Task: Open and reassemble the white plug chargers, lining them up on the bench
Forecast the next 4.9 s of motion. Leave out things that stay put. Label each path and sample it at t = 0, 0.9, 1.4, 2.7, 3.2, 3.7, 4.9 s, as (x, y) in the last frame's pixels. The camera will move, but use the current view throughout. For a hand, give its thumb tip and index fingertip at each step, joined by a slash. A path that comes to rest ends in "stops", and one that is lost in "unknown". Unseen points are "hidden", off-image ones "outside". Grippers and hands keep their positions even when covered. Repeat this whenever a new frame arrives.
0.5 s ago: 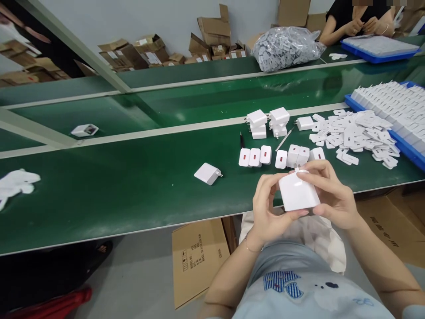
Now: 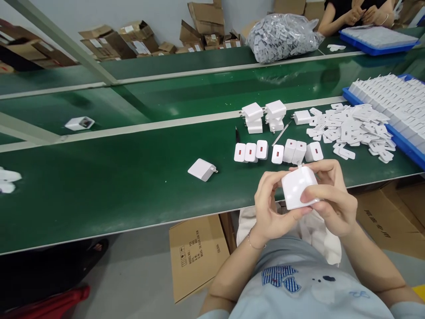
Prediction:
white plug charger: (300, 187) (341, 162) (335, 158) (330, 156) stops
white plug charger: (314, 152) (314, 152) (314, 152) (311, 195) (305, 201) (287, 202) (277, 204)
left hand: (314, 213)/(293, 178) (308, 184)/(309, 187) (298, 181)/(300, 185) (318, 196)/(315, 177) (309, 202)/(306, 184) (285, 205)/(287, 195) (275, 206)/(276, 196)
right hand: (314, 204)/(297, 203) (333, 165)/(339, 158) (339, 158)/(326, 158) (310, 175)/(308, 172) (303, 185)/(300, 178) (296, 199)/(284, 193) (288, 215)/(264, 192)

